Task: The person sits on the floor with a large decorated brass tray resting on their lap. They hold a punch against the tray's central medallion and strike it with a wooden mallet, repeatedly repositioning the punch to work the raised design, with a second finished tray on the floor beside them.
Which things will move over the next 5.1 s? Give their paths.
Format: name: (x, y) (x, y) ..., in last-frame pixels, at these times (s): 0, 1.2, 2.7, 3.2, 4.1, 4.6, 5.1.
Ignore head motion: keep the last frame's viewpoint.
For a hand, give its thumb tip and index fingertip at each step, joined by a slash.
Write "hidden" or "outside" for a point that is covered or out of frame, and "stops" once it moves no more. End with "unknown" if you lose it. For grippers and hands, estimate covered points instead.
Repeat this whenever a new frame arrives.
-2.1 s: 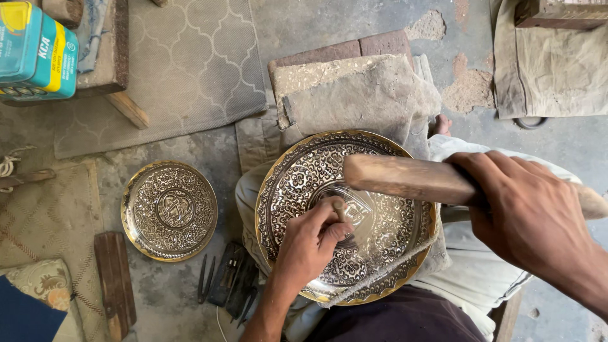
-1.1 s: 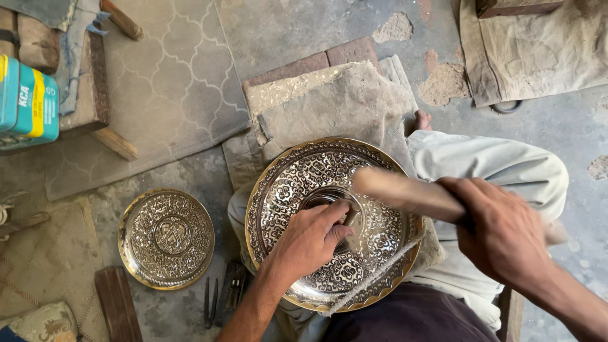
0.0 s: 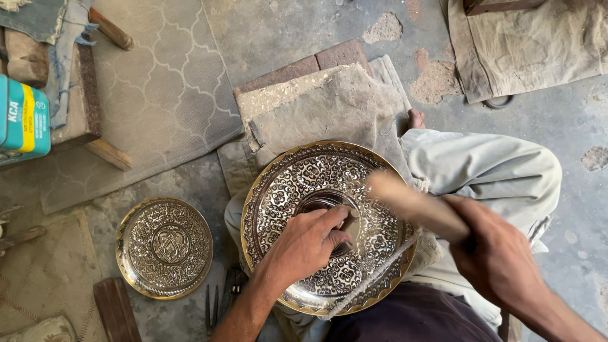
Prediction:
large engraved brass tray: (330, 228) (330, 228) (330, 228) (330, 228) (330, 228) (330, 229) (328, 210)
wooden mallet stick: (448, 222) (466, 225) (466, 240) (434, 261) (444, 256) (521, 228) (523, 209)
slim metal engraving punch: (348, 220) (348, 224) (351, 228) (352, 230) (354, 229) (221, 217) (231, 222)
left hand: (348, 234)/(352, 213) (347, 238)/(352, 215) (348, 242)/(355, 218) (349, 244)/(357, 220) (348, 245)/(357, 223) (238, 223)/(224, 208) (245, 224)/(235, 217)
right hand: (455, 238)/(449, 200) (445, 259)/(465, 221) (441, 271)/(476, 216) (446, 289)/(460, 238) (458, 285)/(450, 240) (492, 232)/(504, 233) (484, 228)/(498, 212)

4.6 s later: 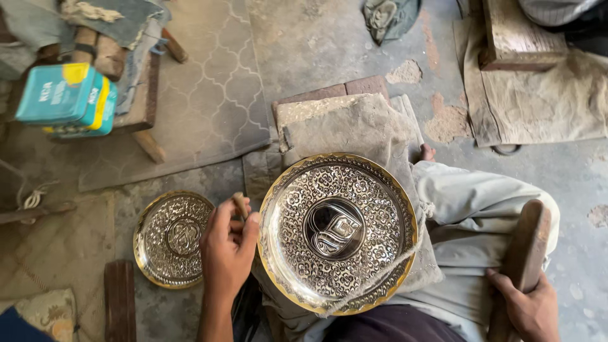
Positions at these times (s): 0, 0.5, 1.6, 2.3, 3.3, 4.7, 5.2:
large engraved brass tray: (337, 233) (335, 217) (334, 215) (346, 221) (353, 236) (352, 243) (351, 242)
wooden mallet stick: (521, 271) (523, 251) (514, 250) (466, 248) hidden hidden hidden
slim metal engraving punch: (241, 208) (246, 219) (312, 303) (299, 289) (423, 254) (403, 248) (402, 251)
left hand: (255, 216)/(245, 201) (259, 222)/(251, 215) (313, 275)/(309, 267) (310, 286)/(299, 275) (282, 249)/(274, 234) (279, 272)/(273, 257) (277, 272)/(272, 255)
right hand: (492, 271)/(504, 275) (483, 264)/(499, 252) (480, 264)/(494, 248) (459, 279)/(485, 241) (401, 253)/(403, 245) (385, 246)/(390, 240) (383, 250)/(391, 246)

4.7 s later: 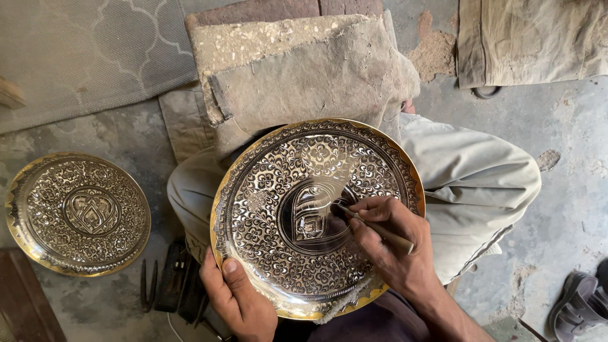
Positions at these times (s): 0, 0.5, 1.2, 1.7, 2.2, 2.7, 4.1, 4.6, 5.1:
slim metal engraving punch: (378, 229) (378, 234) (377, 241) (376, 246) (377, 253) (382, 237) (381, 242) (379, 245) (376, 249)
right hand: (358, 226)/(364, 218) (356, 232)/(364, 226) (355, 243)/(364, 238) (356, 249)/(363, 239) (357, 252)/(365, 244) (361, 233)/(369, 226) (361, 241)/(369, 236) (361, 247)/(369, 242) (355, 250)/(365, 243)

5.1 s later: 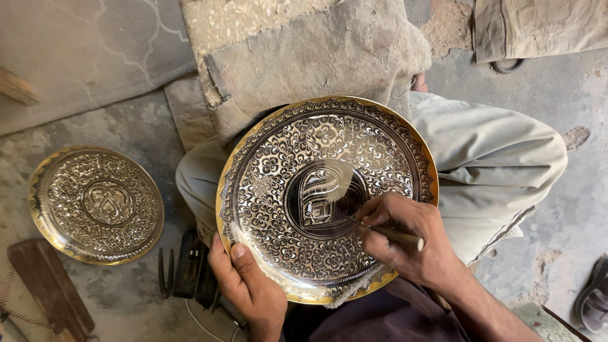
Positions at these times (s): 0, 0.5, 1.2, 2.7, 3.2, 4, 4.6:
wooden mallet stick: hidden (474, 309) (474, 309) (518, 231) (498, 235) (476, 222) (466, 217)
slim metal engraving punch: (388, 233) (492, 219) (369, 284) (381, 184) (384, 194) (375, 182) (371, 183)
left hand: (237, 249)/(226, 226) (223, 218)/(206, 192) (392, 292)/(386, 279) (353, 192)/(383, 180) (352, 192)/(383, 189) (352, 192)/(371, 179) (343, 189)/(368, 177)
right hand: (366, 234)/(376, 226) (464, 221)/(468, 207) (381, 284)/(384, 268) (453, 255)/(475, 233) (439, 254)/(461, 230) (448, 246)/(463, 212) (454, 238)/(462, 205)

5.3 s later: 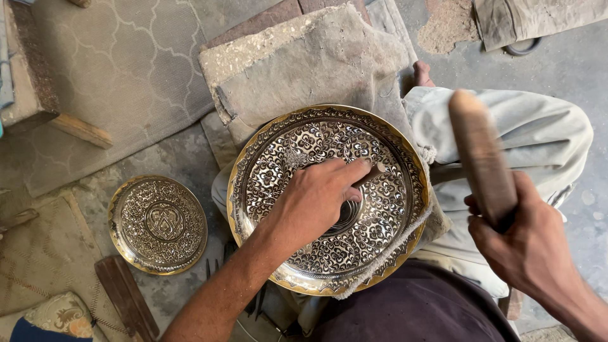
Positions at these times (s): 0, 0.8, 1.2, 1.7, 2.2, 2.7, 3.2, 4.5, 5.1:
wooden mallet stick: (487, 173) (478, 177) (480, 182) (466, 200) (487, 189) (459, 217) (493, 216) (489, 135) (422, 110)
slim metal engraving punch: (371, 175) (365, 177) (365, 182) (365, 184) (361, 187) (370, 194) (368, 201) (317, 181) (321, 187)
left hand: (360, 190)/(368, 169) (356, 193)/(362, 173) (351, 195)/(363, 178) (345, 196)/(362, 177) (341, 199)/(359, 180) (350, 209)/(362, 187) (345, 209)/(368, 195) (332, 183)/(313, 169) (335, 186)/(320, 182)
right hand: (479, 220)/(486, 183) (475, 220)/(486, 182) (480, 222)/(491, 189) (484, 230)/(490, 199) (481, 233)/(489, 202) (478, 245)/(482, 214) (468, 257)/(482, 229) (502, 168)/(514, 127) (428, 100)/(387, 79)

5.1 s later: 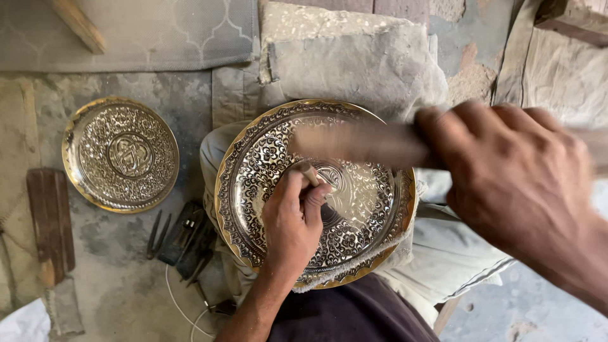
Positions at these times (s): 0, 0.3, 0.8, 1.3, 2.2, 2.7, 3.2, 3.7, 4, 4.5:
wooden mallet stick: (442, 147) (428, 142) (433, 160) (427, 109) (414, 159) (414, 134) (402, 145) (398, 142) (415, 146) (379, 154)
slim metal engraving punch: (315, 180) (318, 176) (304, 182) (310, 183) (319, 183) (300, 184) (307, 186) (312, 187) (293, 191) (302, 196)
left hand: (329, 183)/(317, 174) (334, 183)/(320, 172) (320, 186)/(309, 184) (325, 189)/(313, 184) (331, 191)/(321, 184) (320, 190)/(307, 188) (322, 191)/(309, 186) (327, 193)/(314, 190) (313, 197)/(300, 196) (316, 196)/(302, 196)
right hand: (451, 140)/(424, 107) (475, 153)/(443, 108) (486, 170)/(449, 124) (440, 153)/(437, 92) (468, 166)/(430, 114) (450, 151)/(431, 96) (455, 155)/(411, 117) (446, 165)/(416, 125) (467, 167)/(435, 110) (428, 159)/(385, 115)

